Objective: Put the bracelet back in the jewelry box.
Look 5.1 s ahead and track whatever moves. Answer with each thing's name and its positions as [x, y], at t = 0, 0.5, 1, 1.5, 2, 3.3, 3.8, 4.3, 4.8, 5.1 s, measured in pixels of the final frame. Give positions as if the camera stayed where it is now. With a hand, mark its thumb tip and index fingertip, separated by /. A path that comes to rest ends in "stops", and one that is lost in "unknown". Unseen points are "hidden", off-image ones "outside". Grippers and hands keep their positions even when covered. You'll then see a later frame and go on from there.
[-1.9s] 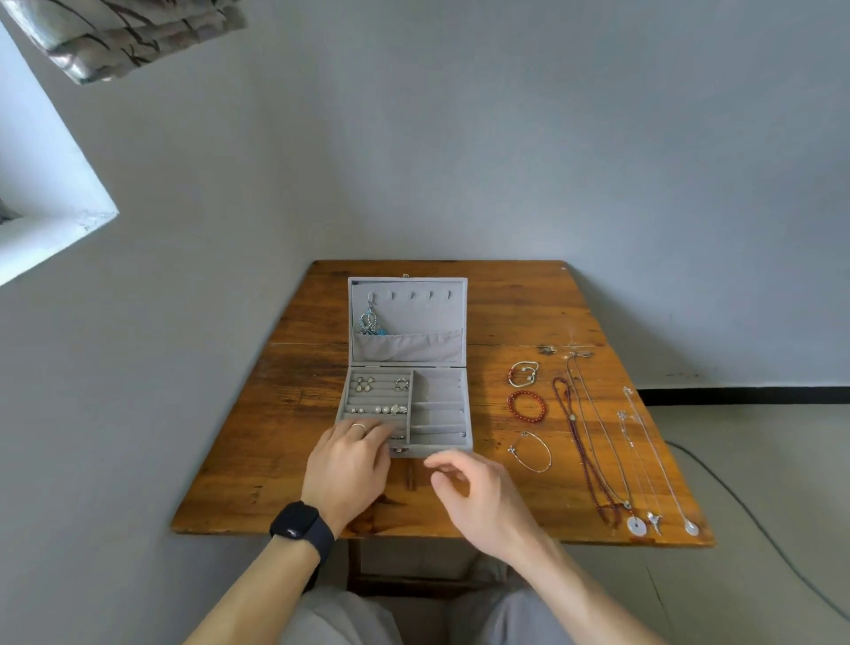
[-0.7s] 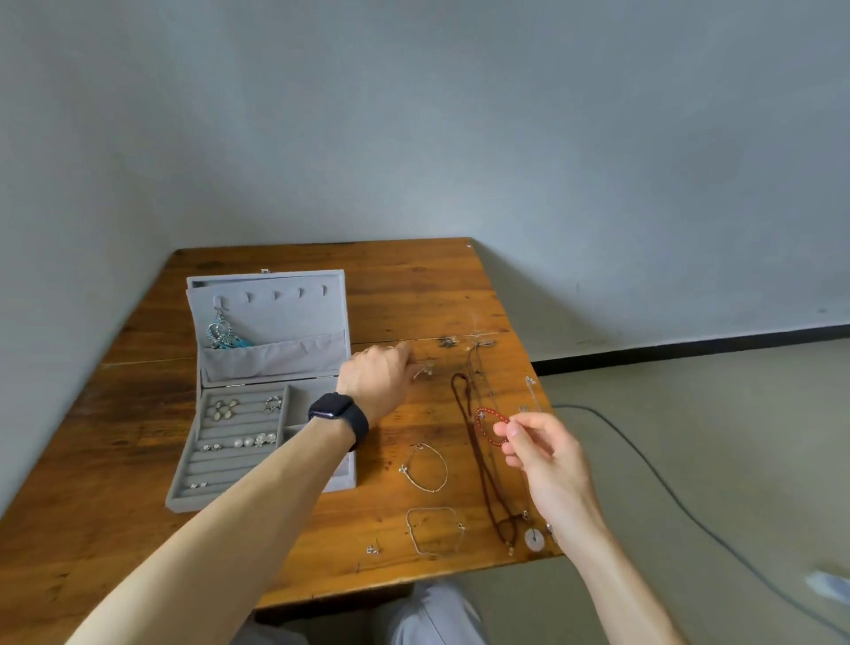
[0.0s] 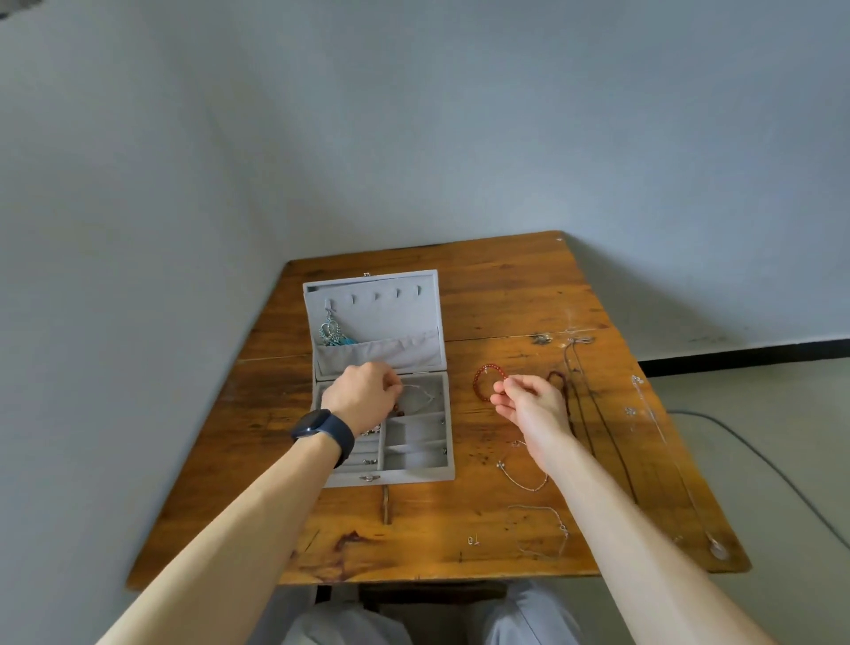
red bead bracelet: [490, 383] [486, 384] [476, 375] [422, 389] [416, 392] stops
thin silver bangle: [523, 467] [523, 467] [523, 467] [523, 467] [523, 467] [523, 467] [518, 464] [525, 451] [492, 436] [489, 438]
left hand: [395, 382]/[398, 387] [400, 389]/[400, 382] [384, 414]/[393, 413] [383, 420]/[394, 413] [388, 417]/[390, 403] [441, 475]/[438, 426] [435, 476]/[440, 427] [398, 443]/[408, 427] [382, 438]/[396, 440] [376, 443]/[391, 444]
right hand: [507, 380]/[505, 376] [505, 382]/[503, 379] [486, 361]/[481, 356] [433, 372]/[424, 371] [435, 382]/[433, 384] [541, 495]/[535, 469] [518, 481]/[520, 479] [534, 454]/[528, 455] [500, 437]/[490, 423] [494, 439]/[487, 425]

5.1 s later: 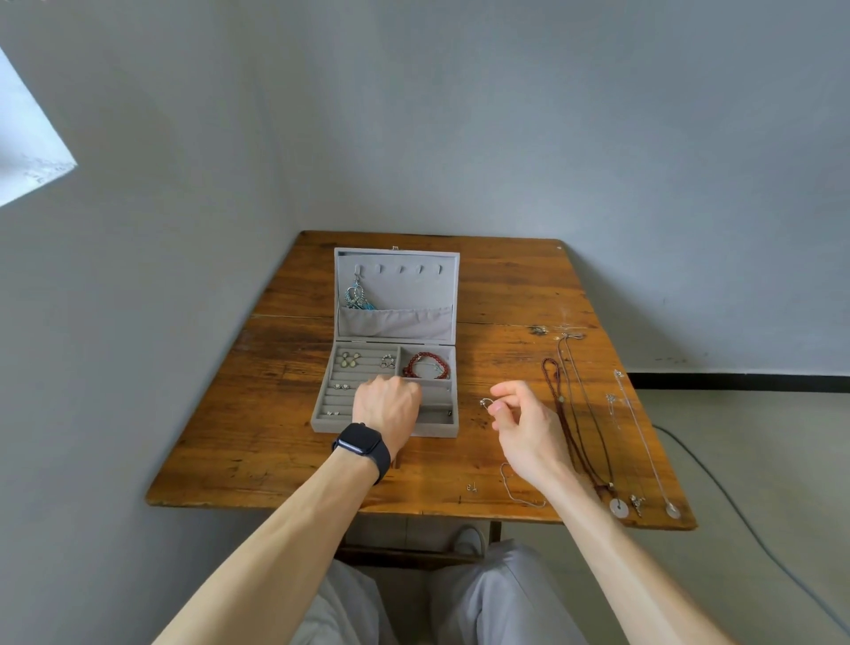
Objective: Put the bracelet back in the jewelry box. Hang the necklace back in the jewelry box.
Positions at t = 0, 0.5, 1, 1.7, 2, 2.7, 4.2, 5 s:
thin silver bangle: [493, 403] [500, 406] [431, 366] [423, 390] [423, 389] [427, 396] stops
dark red beaded necklace: [570, 426] [570, 426] [570, 426] [570, 426] [570, 426] [570, 426] [570, 426] [575, 456]
left hand: [391, 397]/[402, 401] [396, 394]/[405, 393] [408, 388]/[409, 375] [396, 361]/[400, 369] [394, 368]/[390, 376] [406, 384]/[402, 390] [438, 467]/[429, 418] [439, 467]/[431, 418]
right hand: [499, 403]/[494, 390] [507, 405]/[501, 393] [455, 359]/[442, 355] [442, 379]/[435, 372] [441, 378]/[434, 371] [448, 402]/[448, 392] [577, 540]/[589, 503] [596, 516]/[597, 512]

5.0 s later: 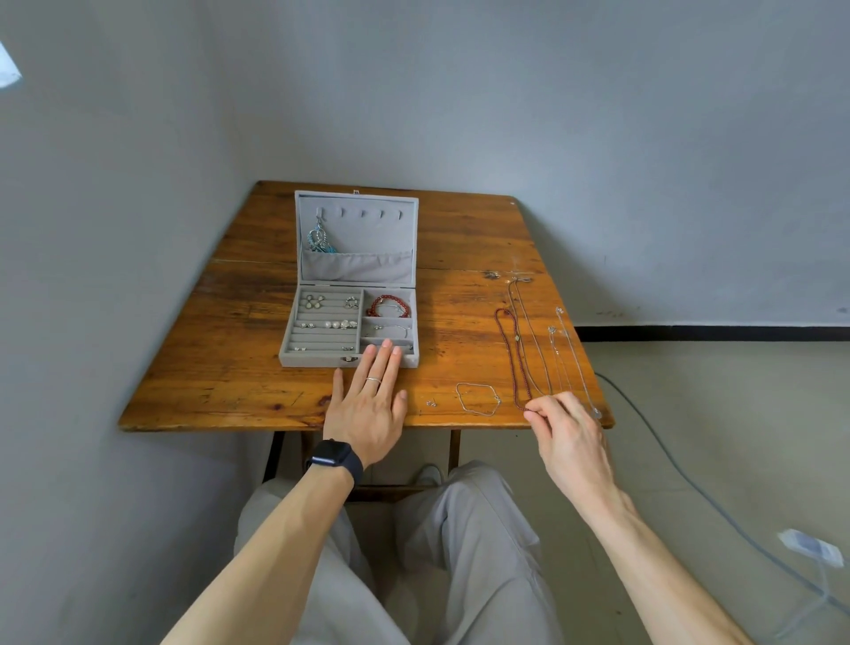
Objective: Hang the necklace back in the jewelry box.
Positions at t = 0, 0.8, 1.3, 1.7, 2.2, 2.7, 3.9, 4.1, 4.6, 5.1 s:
dark red beaded necklace: [517, 362] [449, 299] [392, 287] [340, 250] [327, 209] [347, 222] [341, 218] [343, 222] [342, 232] [342, 232]
left hand: [402, 387]/[393, 345] [483, 235]/[476, 265] [313, 304]/[305, 323] [219, 204]/[223, 222] [287, 106]/[290, 111] [340, 172]/[343, 180] [339, 204]/[322, 196] [337, 208]/[323, 196] [335, 218]/[333, 189] [327, 217]/[333, 187]
right hand: [534, 417]/[535, 414] [500, 211]/[495, 211] [462, 242]/[455, 241] [426, 256]/[420, 255] [367, 223]/[365, 230] [366, 243]/[366, 255] [350, 212]/[356, 229] [349, 226]/[354, 235] [359, 265]/[357, 261] [364, 271]/[358, 264]

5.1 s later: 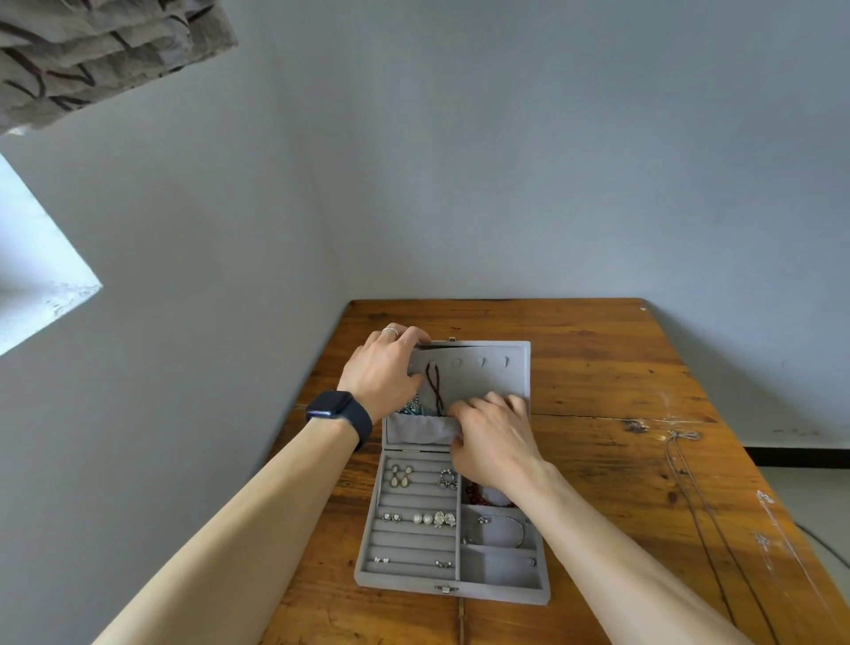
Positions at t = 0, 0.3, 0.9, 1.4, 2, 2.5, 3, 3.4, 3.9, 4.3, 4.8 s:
cord necklace with round pendant: [715, 532] [715, 532] [715, 532] [715, 532] outside outside outside [735, 631] [537, 519] [435, 370] [436, 331]
left hand: [417, 369]/[425, 332] [418, 371]/[429, 333] [510, 584]/[516, 515] outside/[523, 639] outside/[521, 639] outside [790, 589]/[784, 583] [632, 451]/[645, 463] [426, 402]/[439, 412] [310, 272]/[319, 298] [394, 224]/[401, 250]
right hand: [463, 438]/[455, 424] [471, 451]/[447, 412] [589, 626]/[573, 570] outside outside outside outside outside [673, 643]/[667, 618] [533, 435]/[517, 423] [479, 399]/[470, 397]

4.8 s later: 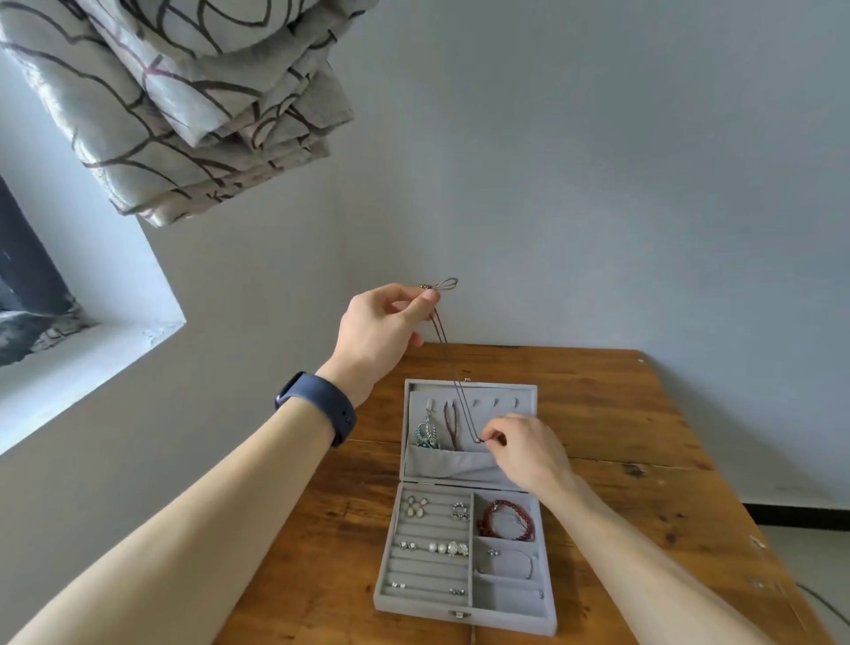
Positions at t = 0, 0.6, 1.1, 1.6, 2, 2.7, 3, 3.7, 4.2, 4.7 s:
cord necklace with round pendant: [454, 372] [469, 369] [477, 372] [463, 407] [470, 407] [471, 425] [473, 418] [479, 423] stops
left hand: [430, 284]/[434, 304] [467, 293]/[469, 306] [463, 313]/[465, 324] [452, 368]/[450, 366] [454, 384]/[454, 377] [452, 396]/[452, 392] [454, 389]/[449, 387] [458, 448]/[460, 442] [445, 471]/[450, 461] [481, 526]/[479, 483]
right hand: [490, 437]/[482, 435] [476, 459]/[478, 442] [483, 394]/[489, 414] [481, 443]/[491, 464] [469, 425]/[474, 433] [486, 401]/[483, 409] [487, 396]/[490, 409] [496, 441]/[495, 433] [494, 463]/[488, 442] [544, 555]/[534, 516]

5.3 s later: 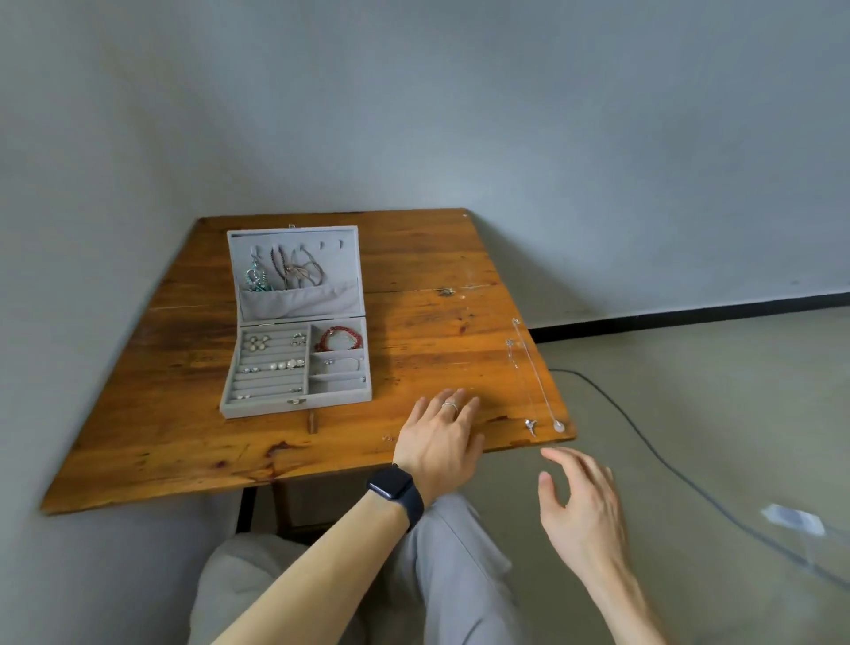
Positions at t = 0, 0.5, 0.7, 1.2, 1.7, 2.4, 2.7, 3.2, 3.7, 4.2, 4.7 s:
thin silver chain with small pendant: [521, 386] [521, 386] [514, 395] [523, 386] [484, 324] [391, 356] [352, 350] [351, 337] [347, 328] [341, 291] [321, 246]
left hand: [480, 429]/[475, 391] [499, 422]/[485, 382] [499, 423]/[485, 383] [535, 387]/[527, 390] [482, 318]/[477, 344] [313, 358]/[326, 362] [286, 321]/[269, 364] [277, 331]/[253, 311] [248, 282]/[286, 262] [257, 213]/[276, 208] [263, 171]/[270, 175]
right hand: [547, 486]/[547, 457] [526, 457]/[534, 423] [524, 459]/[527, 438] [538, 385]/[531, 384] [511, 300]/[498, 301] [434, 355]/[425, 352] [393, 364]/[382, 349] [373, 383]/[364, 367] [388, 383]/[373, 367] [362, 339]/[355, 326] [346, 267]/[348, 269]

